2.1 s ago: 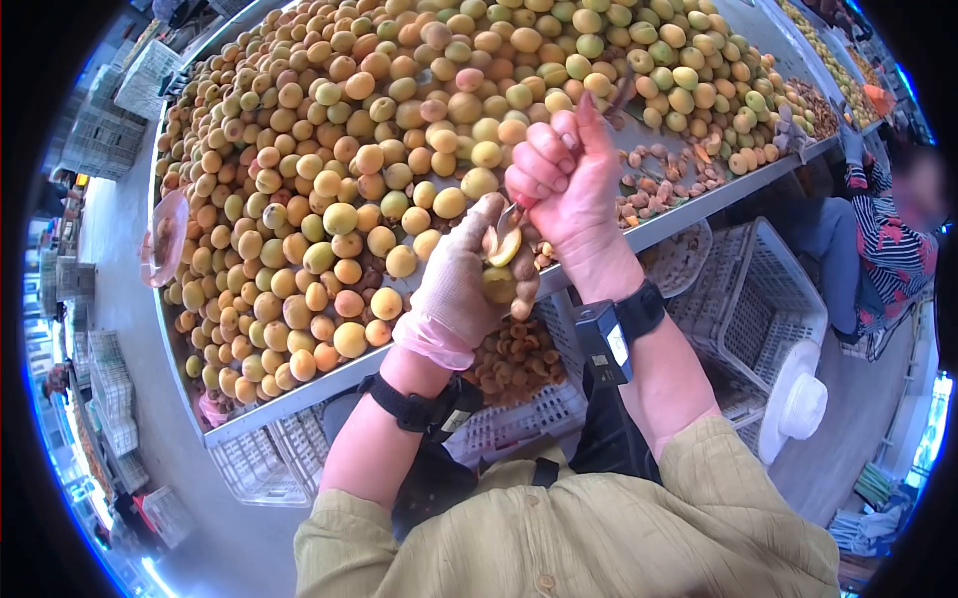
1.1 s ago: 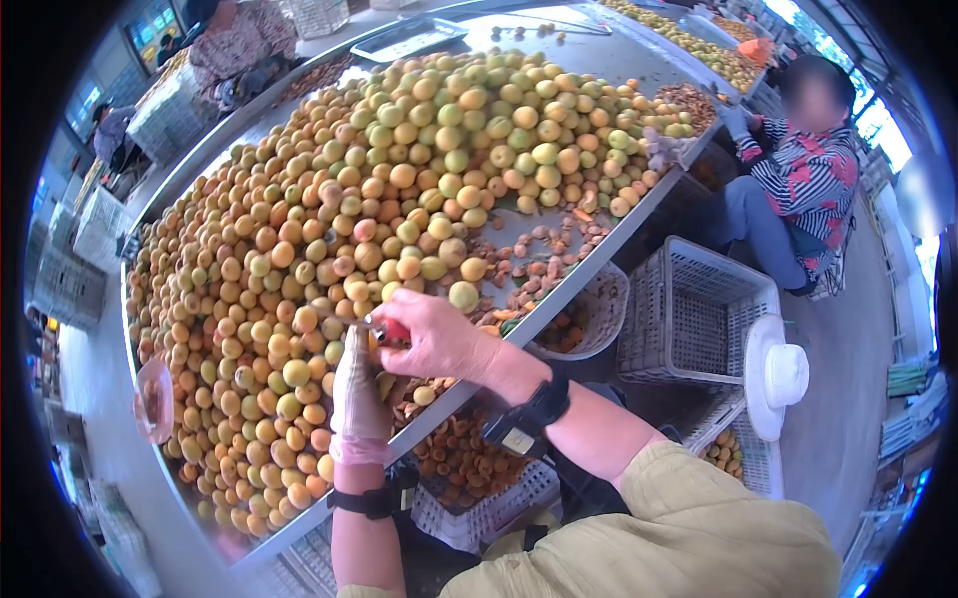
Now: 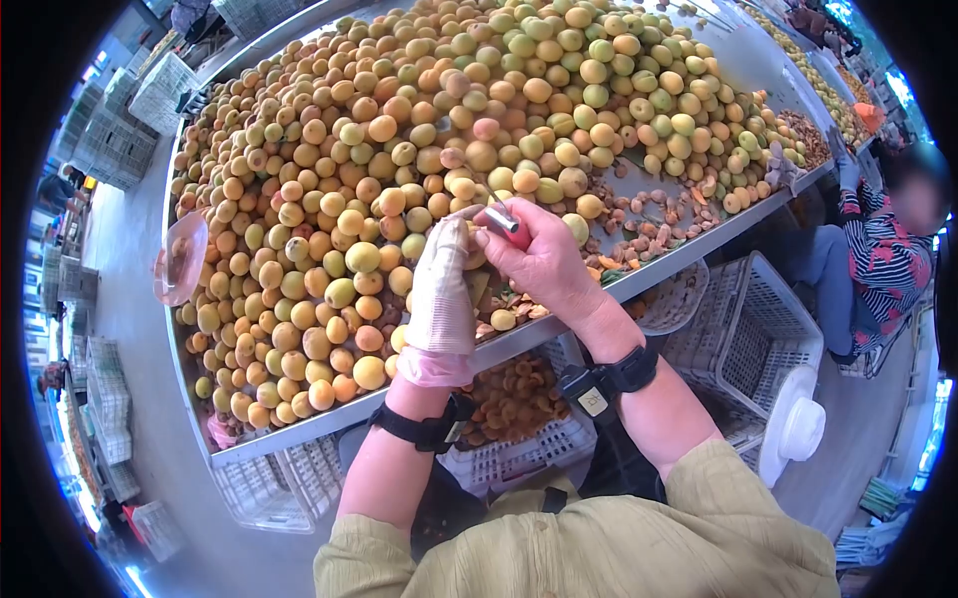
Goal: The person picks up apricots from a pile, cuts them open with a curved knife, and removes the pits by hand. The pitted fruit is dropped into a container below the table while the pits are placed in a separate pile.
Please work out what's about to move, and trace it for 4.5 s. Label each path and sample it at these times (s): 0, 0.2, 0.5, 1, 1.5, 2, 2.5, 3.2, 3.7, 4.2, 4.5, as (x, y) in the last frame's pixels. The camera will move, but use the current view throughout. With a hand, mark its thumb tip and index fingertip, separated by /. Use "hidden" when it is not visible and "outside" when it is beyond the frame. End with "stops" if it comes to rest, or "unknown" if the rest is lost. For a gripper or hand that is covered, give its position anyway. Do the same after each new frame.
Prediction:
curved knife with red handle: (501, 218) (484, 237) (490, 229) (478, 241) (524, 214) (476, 256) (506, 218) (595, 199) (568, 219) (537, 211) (519, 223)
yellow-green apricot: (476, 239) (474, 244) (472, 250) (468, 261) (464, 271) (436, 254) (471, 240) hidden hidden hidden hidden
orange-yellow apricot: (590, 206) (590, 206) (590, 206) (590, 206) (590, 206) (590, 206) (590, 206) (590, 206) (563, 230) (509, 224) (460, 229)
left hand: (456, 222)/(478, 211) (451, 229)/(468, 213) (475, 233)/(496, 225) (445, 246)/(473, 246) (489, 250)/(477, 222) (406, 226)/(444, 200) (482, 224)/(489, 224) (582, 421)/(587, 388) (532, 280)/(542, 280) (507, 243)/(483, 222) (463, 240)/(452, 210)
right hand: (479, 241)/(484, 223) (469, 260)/(481, 227) (487, 252)/(501, 243) (498, 259)/(512, 250) (509, 227)/(529, 229) (454, 269)/(458, 244) (482, 228)/(489, 237) (591, 215)/(591, 188) (568, 236)/(567, 211) (517, 245)/(515, 204) (486, 256)/(484, 219)

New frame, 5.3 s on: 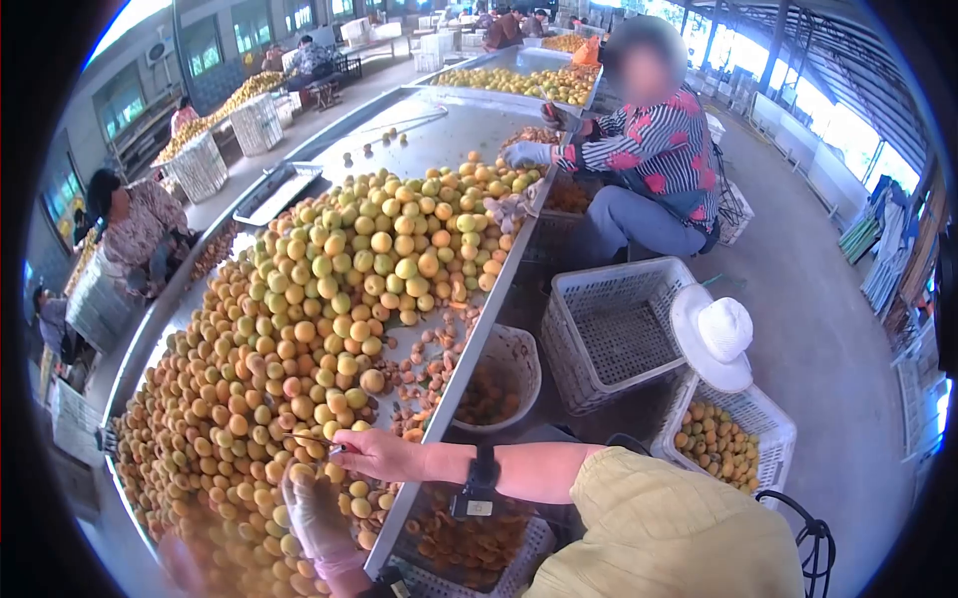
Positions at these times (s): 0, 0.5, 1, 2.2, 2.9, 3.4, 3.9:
curved knife with red handle: (332, 447) (343, 456) (341, 454) (336, 465) stops
orange-yellow apricot: (302, 475) (314, 478) (321, 466) (292, 481) (292, 482) (293, 477) (298, 474)
left hand: (297, 476)/(295, 464) (309, 482)/(304, 463) (313, 476)/(311, 458) (299, 486)/(276, 474) (283, 494)/(286, 465) (282, 484)/(281, 463) (294, 480)/(287, 463)
right hand: (332, 462)/(339, 456) (333, 475)/(347, 471) (327, 471)/(339, 466) (330, 489)/(341, 479) stops

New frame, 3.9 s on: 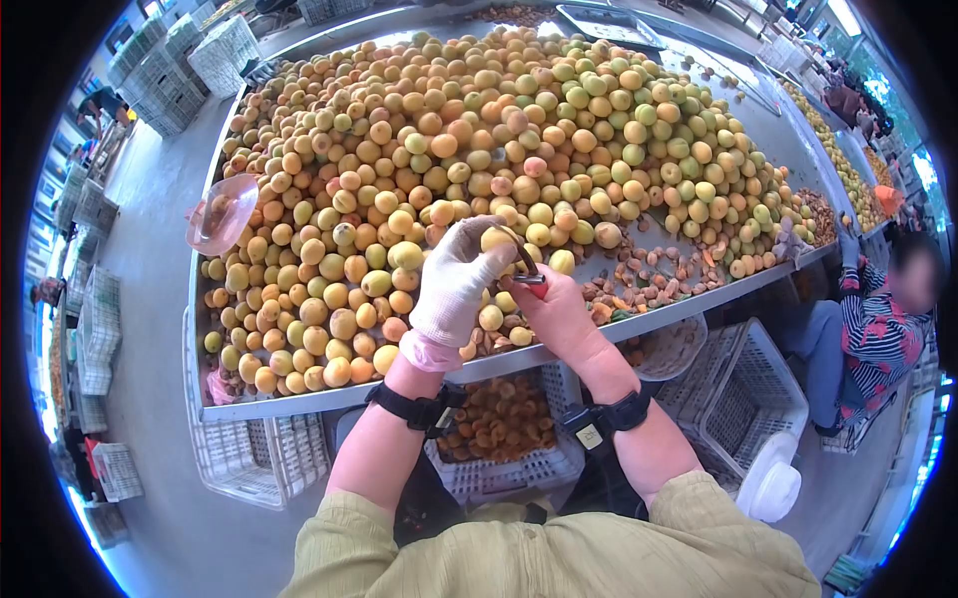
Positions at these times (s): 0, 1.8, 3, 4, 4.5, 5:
curved knife with red handle: (531, 274) (494, 290) (529, 269) (519, 278) (573, 246) (549, 260)
orange-yellow apricot: (498, 242) (495, 260) (476, 232) (491, 239) (510, 247) (536, 266)
left hand: (509, 246)/(500, 223) (488, 235)/(487, 237) (488, 242)/(476, 211) (495, 243)/(502, 230) (512, 254)/(510, 233) (544, 275)/(539, 248)
right hand: (506, 286)/(512, 284) (480, 300)/(487, 298) (518, 274)/(511, 297) (495, 280)/(503, 289) (558, 247)/(538, 260) (541, 263)/(540, 259)

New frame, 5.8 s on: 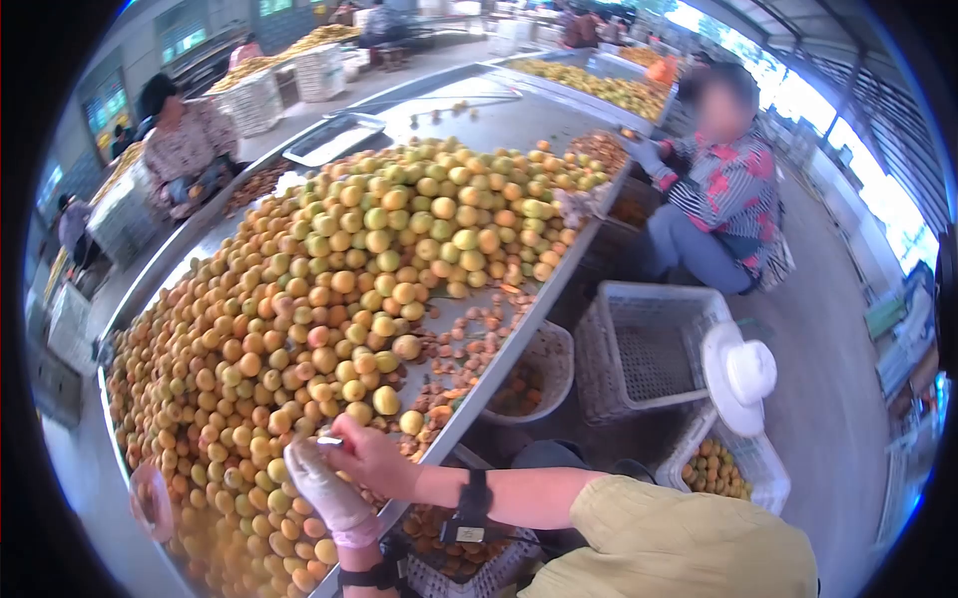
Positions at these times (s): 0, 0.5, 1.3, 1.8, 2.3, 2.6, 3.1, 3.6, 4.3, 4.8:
curved knife with red handle: (329, 440) (341, 427) (345, 405) (380, 364) (394, 359) (357, 400) (385, 366) (379, 370) (390, 363) (391, 366)
orange-yellow apricot: hidden hidden (327, 449) (342, 449) (376, 447) hidden hidden hidden hidden hidden
left hand: (296, 442)/(317, 446) (314, 433)/(331, 448) (299, 427)/(327, 419) (322, 429)/(339, 420) (389, 446)/(378, 423) (366, 433)/(378, 418) (362, 429)/(381, 418) (331, 434)/(361, 440) (338, 438)/(360, 440) (339, 439)/(360, 438)
right hand: (322, 449)/(335, 441) (332, 433)/(329, 446) (329, 435)/(322, 420) (363, 366)/(365, 394) (369, 353)/(377, 391) (335, 400)/(351, 412) (368, 364)/(357, 368) (357, 364)/(369, 403) (375, 351)/(380, 386) (376, 353)/(380, 389)

